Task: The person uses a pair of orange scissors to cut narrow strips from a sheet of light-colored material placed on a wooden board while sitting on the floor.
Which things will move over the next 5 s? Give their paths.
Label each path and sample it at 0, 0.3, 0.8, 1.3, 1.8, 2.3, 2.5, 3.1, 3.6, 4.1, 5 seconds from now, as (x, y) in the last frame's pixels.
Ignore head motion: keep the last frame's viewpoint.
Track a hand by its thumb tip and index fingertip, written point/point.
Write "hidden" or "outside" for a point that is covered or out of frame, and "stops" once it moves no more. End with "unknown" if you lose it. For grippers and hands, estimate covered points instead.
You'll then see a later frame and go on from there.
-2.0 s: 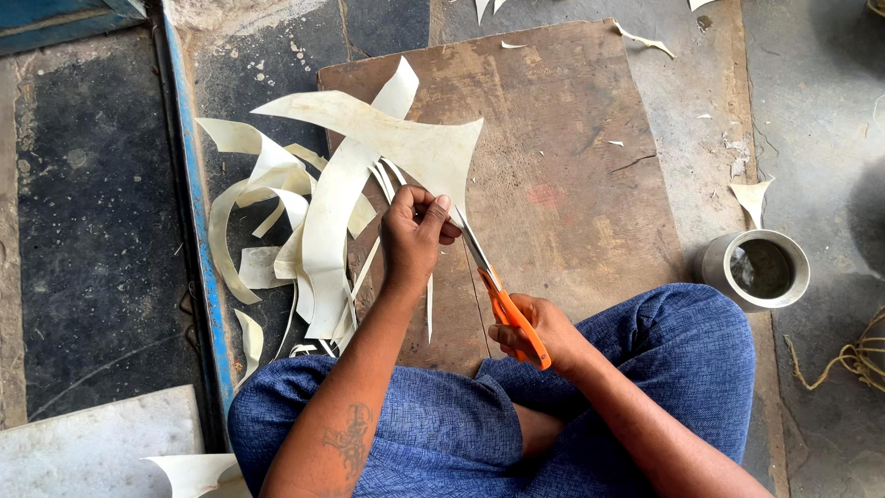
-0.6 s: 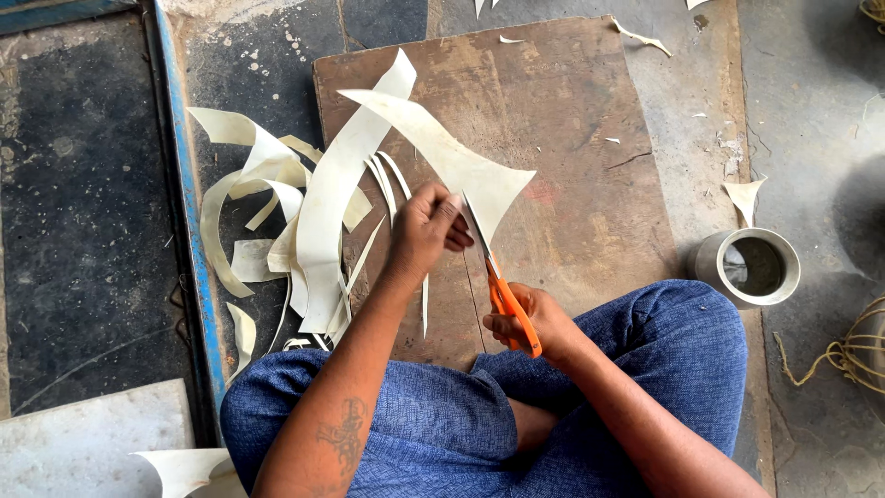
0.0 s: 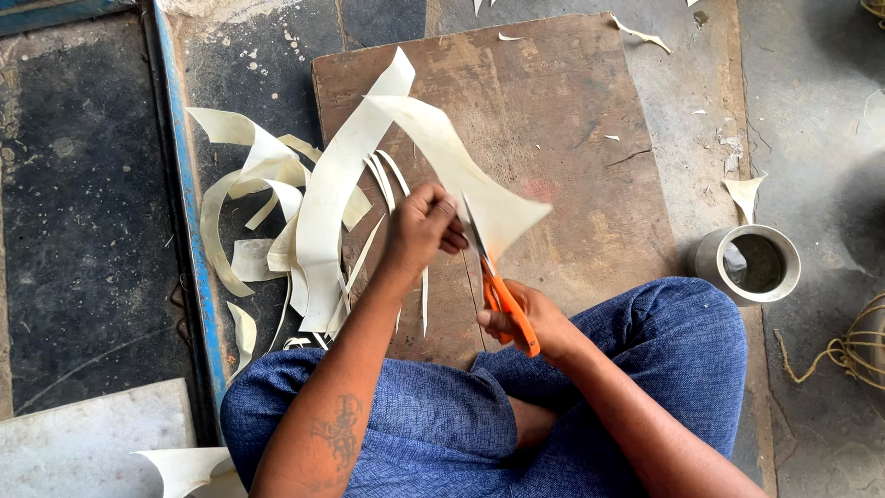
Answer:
orange-handled scissors: (494, 279) (497, 278) (492, 277) (494, 275) (499, 269) (501, 270) (494, 271) (499, 269) (502, 259) (547, 226) (558, 224)
triangular cream sheet piece: (467, 180) (466, 179) (473, 195) (472, 204) (483, 204) (491, 213) (488, 217) (502, 226) (507, 232) (491, 279) (501, 275)
thin cream strip: hidden hidden hidden hidden hidden hidden hidden (480, 275) (486, 277) (392, 265) (395, 237)
left hand: (456, 198)/(456, 212) (460, 200)/(459, 215) (458, 204)/(455, 217) (452, 195)/(448, 208) (463, 206)/(460, 217) (468, 199)/(464, 212) (458, 190)/(457, 204) (468, 200)/(466, 214) (477, 214)/(472, 229) (404, 197)/(386, 193) (493, 300)/(487, 289)
right hand: (479, 314)/(492, 312) (479, 314)/(494, 314) (475, 312)/(490, 314) (479, 304)/(485, 306) (483, 302)/(490, 299) (482, 304)/(495, 305) (481, 309)/(496, 310) (484, 298)/(492, 297) (489, 290)/(498, 293) (523, 257)/(528, 261) (530, 255)/(537, 253)

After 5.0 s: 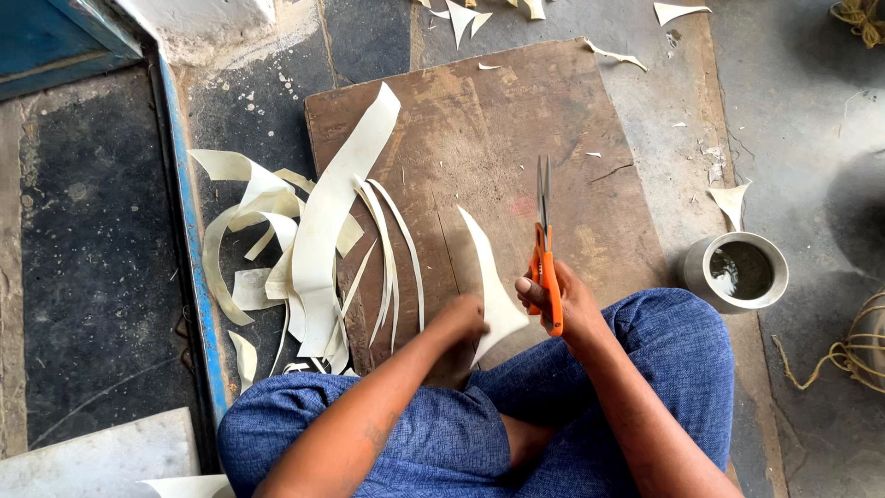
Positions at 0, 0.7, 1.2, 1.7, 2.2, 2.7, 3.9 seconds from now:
orange-handled scissors: (543, 249) (475, 301) (479, 302) (479, 297) (479, 295) (480, 295) (486, 291)
triangular cream sheet piece: (495, 299) (408, 175) (401, 179) (422, 194) (440, 203) (446, 210) (462, 234)
left hand: (489, 324)/(484, 313) (438, 218)/(427, 219) (437, 219)/(429, 220) (439, 221)/(440, 233) (443, 223)/(444, 236) (442, 221)/(444, 235) (455, 233)/(452, 242)
right hand: (516, 280)/(525, 277) (466, 335)/(478, 332) (467, 338)/(480, 336) (467, 333)/(480, 330) (468, 329)/(477, 326) (469, 331)/(479, 327) (472, 319)/(475, 319)

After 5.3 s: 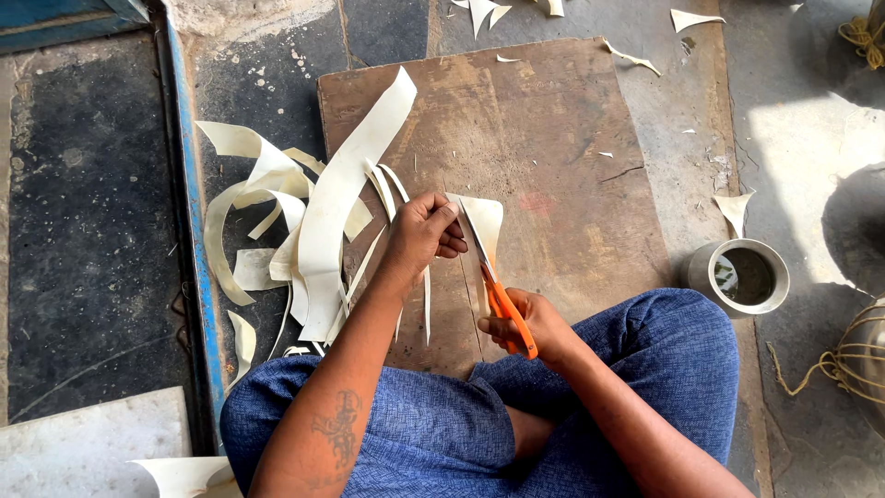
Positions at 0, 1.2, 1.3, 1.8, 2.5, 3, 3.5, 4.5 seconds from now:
orange-handled scissors: (494, 282) (567, 238) (556, 246) (487, 284) (491, 285) stops
triangular cream sheet piece: (487, 235) (497, 216) (471, 178) (436, 155) (440, 165) (449, 177) (471, 191) (480, 216)
thin cream strip: (477, 284) (434, 269) stops
left hand: (456, 207)/(457, 222) (477, 245)/(473, 243) (470, 220)/(464, 222) (454, 196)/(446, 199) (459, 205)/(453, 209) (459, 203)/(456, 216) (465, 206)/(460, 221) (464, 208)/(462, 220)
right hand: (478, 325)/(492, 321) (535, 271)/(543, 271) (526, 275)/(533, 275) (473, 319)/(483, 316) stops

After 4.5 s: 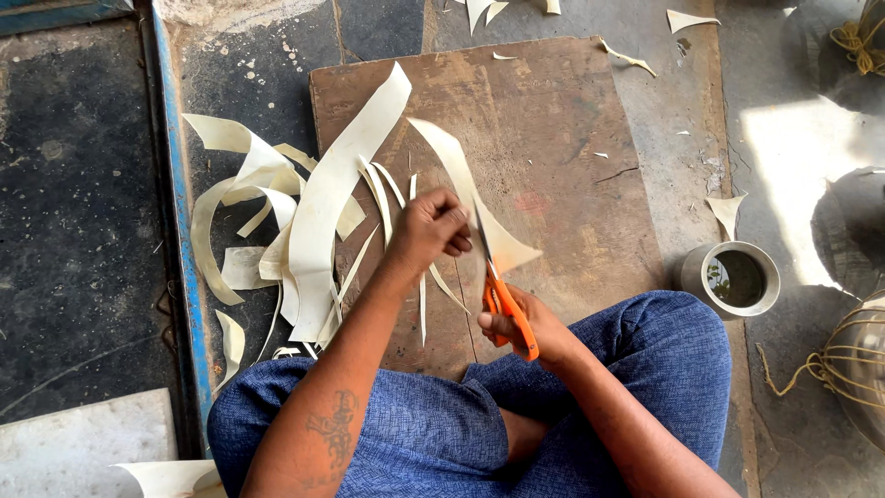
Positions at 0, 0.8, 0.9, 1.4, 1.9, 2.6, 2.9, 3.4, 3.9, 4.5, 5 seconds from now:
orange-handled scissors: (495, 282) (492, 281) (491, 281) (503, 276) (498, 271) (494, 275) (495, 271) (569, 231) (548, 241) (486, 282) (488, 279)
triangular cream sheet piece: (481, 214) (476, 219) (477, 221) (486, 203) (487, 207) (488, 221) (501, 238) (517, 270) (467, 172) (435, 163) (448, 174)
thin cream strip: hidden hidden hidden hidden hidden (483, 269) (487, 276) (424, 282) (418, 288) stops
left hand: (465, 205)/(462, 218) (460, 207)/(456, 219) (457, 202)/(453, 212) (475, 210)/(469, 218) (468, 202)/(463, 214) (468, 212)/(463, 224) (475, 229)/(470, 241) (446, 235)/(423, 226) (465, 214)/(461, 219) (453, 202)/(444, 205) (458, 211)/(454, 216)
right hand: (480, 316)/(489, 313) (475, 318)/(488, 319) (473, 319)/(488, 320) (482, 308)/(487, 303) (481, 309)/(488, 303) (480, 312)/(486, 308) (481, 301)/(484, 300) (544, 258)/(543, 261) (530, 270)/(528, 272) (476, 314)/(483, 314) (473, 313)/(484, 313)

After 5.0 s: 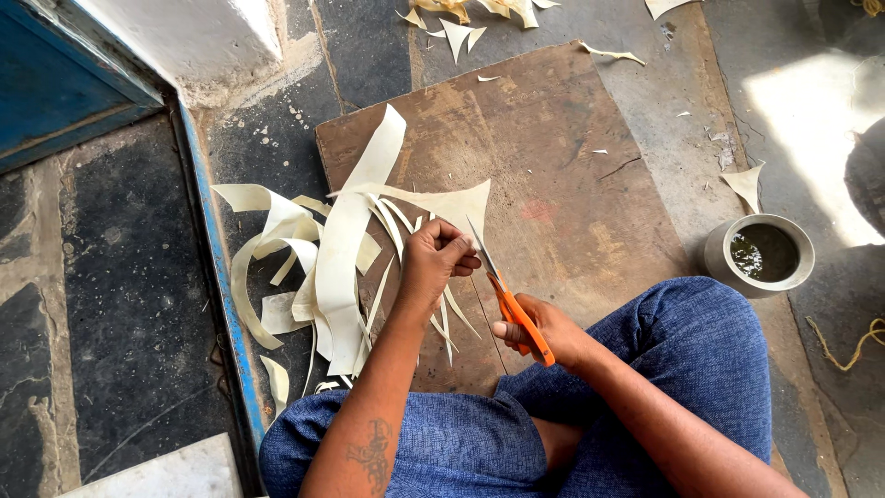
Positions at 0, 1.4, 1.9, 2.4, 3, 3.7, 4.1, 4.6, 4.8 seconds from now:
orange-handled scissors: (505, 295) (501, 298) (501, 299) (503, 299) (498, 298) (503, 300) (514, 295) (518, 292) (525, 284)
triangular cream sheet piece: (445, 203) (473, 227) (482, 241) (482, 250) (446, 205) (460, 212) (484, 238) (509, 241) (512, 229)
left hand: (465, 235)/(463, 240) (458, 228)/(460, 243) (461, 229)/(462, 238) (460, 229)/(459, 237) (454, 223)/(453, 229) (460, 228)/(458, 233) (477, 234)/(472, 241) (483, 236)/(482, 244) (483, 231)/(480, 239)
right hand: (492, 329)/(507, 328) (492, 335)/(499, 329) (491, 338)/(501, 333) (494, 336)/(505, 334) (490, 338)/(503, 335) (494, 338)/(508, 334) (496, 325)/(511, 323) (499, 324)/(519, 316) (511, 310)/(520, 303)

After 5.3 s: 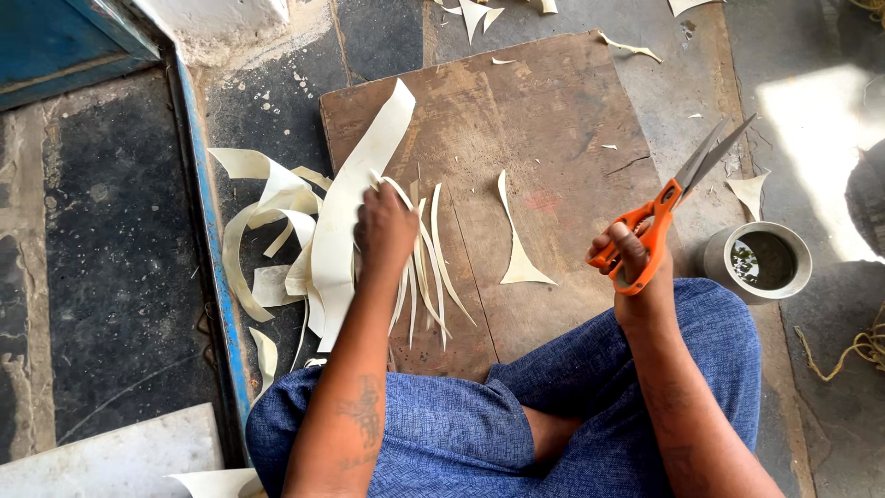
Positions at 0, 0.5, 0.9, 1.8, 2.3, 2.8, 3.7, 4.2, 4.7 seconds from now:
orange-handled scissors: (664, 208) (671, 204) (658, 195) (620, 204) (576, 232) (602, 213) (590, 226) (641, 208) (670, 201)
long wide cream band: (303, 228) (303, 228) (293, 237) (192, 176) (82, 227) (701, 281) (469, 243) (512, 269) (575, 260)
left hand: (421, 211)/(401, 200) (614, 276)/(614, 247) (342, 252)/(312, 234) (217, 190)/(213, 197) (97, 247)/(36, 241) (500, 256)/(506, 246) (554, 308)/(536, 285) (548, 345)/(538, 333) (518, 340)/(513, 331)
right hand: (620, 227)/(618, 226) (625, 226)/(630, 217) (616, 227)/(619, 221) (581, 236)/(586, 231) (539, 284)/(538, 262) (547, 246)/(548, 234) (574, 228)/(578, 218) (589, 238)/(593, 236) (599, 230)/(609, 216)

